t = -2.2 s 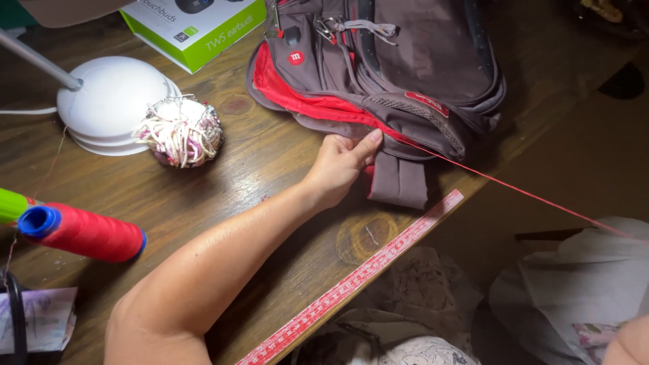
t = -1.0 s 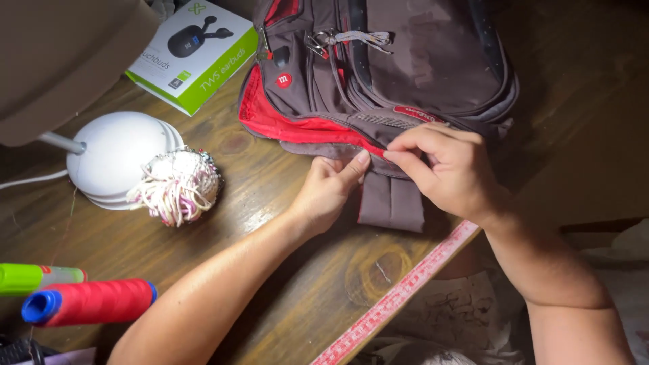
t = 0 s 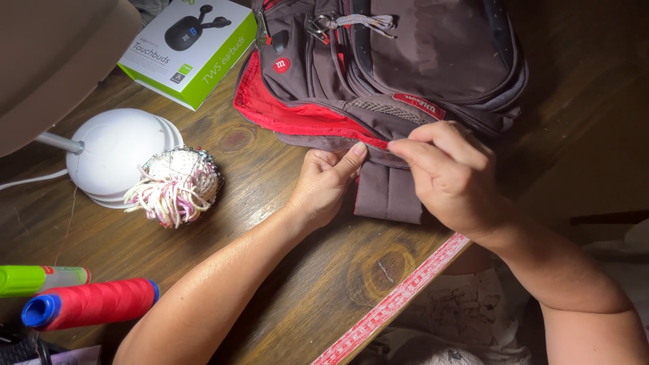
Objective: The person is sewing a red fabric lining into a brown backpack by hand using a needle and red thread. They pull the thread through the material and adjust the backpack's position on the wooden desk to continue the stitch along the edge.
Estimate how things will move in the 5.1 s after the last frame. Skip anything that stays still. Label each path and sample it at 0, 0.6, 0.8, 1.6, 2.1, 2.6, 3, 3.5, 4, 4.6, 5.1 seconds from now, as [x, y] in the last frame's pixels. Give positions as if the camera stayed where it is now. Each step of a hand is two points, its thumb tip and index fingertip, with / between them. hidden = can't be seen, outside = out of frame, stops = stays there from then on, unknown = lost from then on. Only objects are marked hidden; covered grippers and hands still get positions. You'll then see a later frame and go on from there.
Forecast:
left hand: [374, 139]/[374, 164] [362, 145]/[366, 161] [364, 144]/[371, 150] [362, 142]/[361, 168] [361, 144]/[367, 148] [367, 140]/[375, 136] [367, 143]/[375, 137] [371, 142]/[379, 132] [373, 140]/[381, 131] [368, 144]/[375, 136] [378, 141]/[384, 131]

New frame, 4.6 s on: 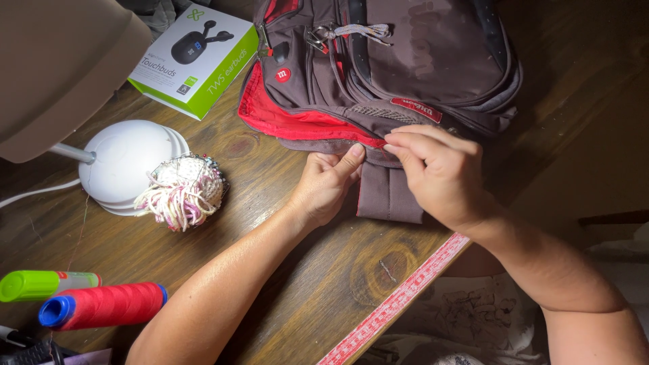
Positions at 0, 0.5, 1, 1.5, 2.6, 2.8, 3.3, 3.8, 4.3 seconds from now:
sewing needle with red thread: [383, 146] [384, 144] [366, 149] [253, 361] [391, 142] [391, 142] [384, 138] stops
left hand: [364, 147]/[372, 139] [373, 142]/[379, 133] [371, 150]/[378, 144] [367, 152]/[382, 143] [374, 147]/[383, 136] stops
right hand: [388, 141]/[387, 143] [395, 136]/[391, 142] [378, 144]/[375, 143] outside [400, 135]/[396, 140] [402, 132]/[397, 139] [418, 125]/[390, 134] [419, 123]/[391, 131] [393, 130]/[390, 139]

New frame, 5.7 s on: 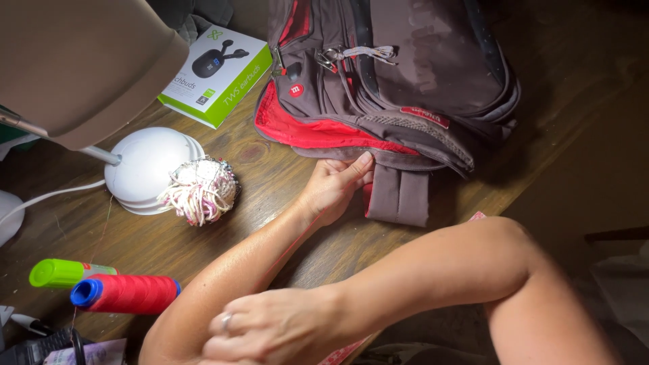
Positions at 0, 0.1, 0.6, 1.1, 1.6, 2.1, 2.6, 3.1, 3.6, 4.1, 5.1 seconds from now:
left hand: [369, 158]/[386, 152] [368, 156]/[386, 150] [376, 149]/[385, 142] [377, 147]/[385, 140] [371, 157]/[382, 159] [372, 159]/[385, 156] [374, 159]/[387, 161] [374, 159]/[387, 161] [375, 159]/[388, 157] [383, 155]/[394, 151] [372, 149]/[378, 155]
right hand: [226, 355]/[216, 355] [255, 338]/[240, 338] [391, 141]/[393, 142] [395, 132]/[393, 140] [399, 120]/[397, 143] [386, 142]/[385, 143] [405, 128]/[390, 139] [412, 124]/[386, 137] [391, 131]/[383, 135] [399, 124]/[397, 125] [380, 149]/[378, 124]

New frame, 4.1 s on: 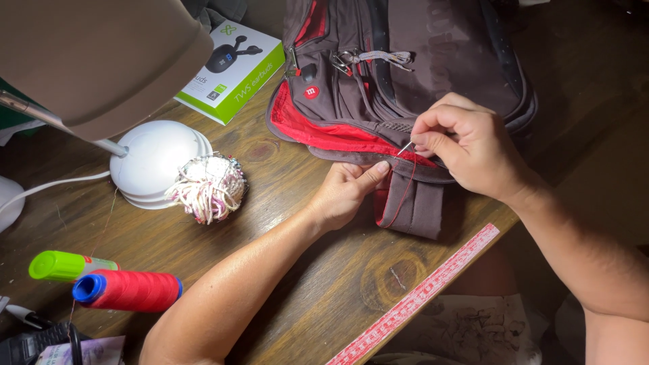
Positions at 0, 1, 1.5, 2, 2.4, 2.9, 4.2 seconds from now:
sewing needle with red thread: [405, 148] [392, 158] [397, 155] [386, 152] [373, 174] [354, 206] hidden
left hand: [397, 162]/[407, 158] [386, 156]/[391, 162] [377, 145]/[387, 160] [375, 147]/[391, 160] [367, 149]/[381, 169] [377, 155]/[384, 171] [372, 152]/[383, 165]
right hand: [416, 131]/[415, 132] [395, 156]/[395, 131] [402, 147]/[401, 127] [401, 148]/[393, 148] [369, 174]/[376, 172] [362, 217]/[351, 209] [373, 200]/[377, 204]

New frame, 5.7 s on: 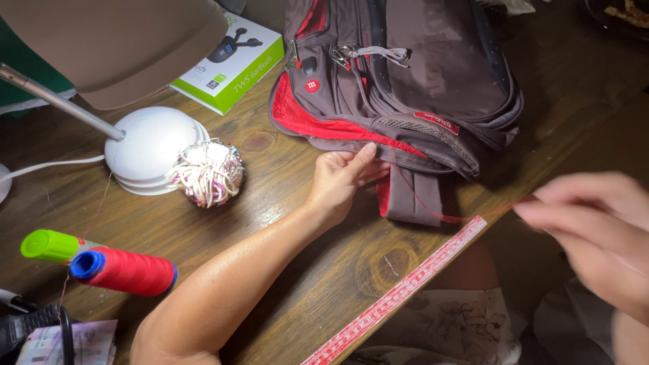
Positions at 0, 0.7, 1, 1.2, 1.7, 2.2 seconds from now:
sewing needle with red thread: [512, 206] [389, 148] [403, 145] [396, 146] stops
right hand: [533, 221]/[522, 209] [415, 148]/[394, 146] [414, 140]/[410, 145] [412, 136]/[403, 145] [425, 138]/[406, 146] [429, 137]/[402, 141]

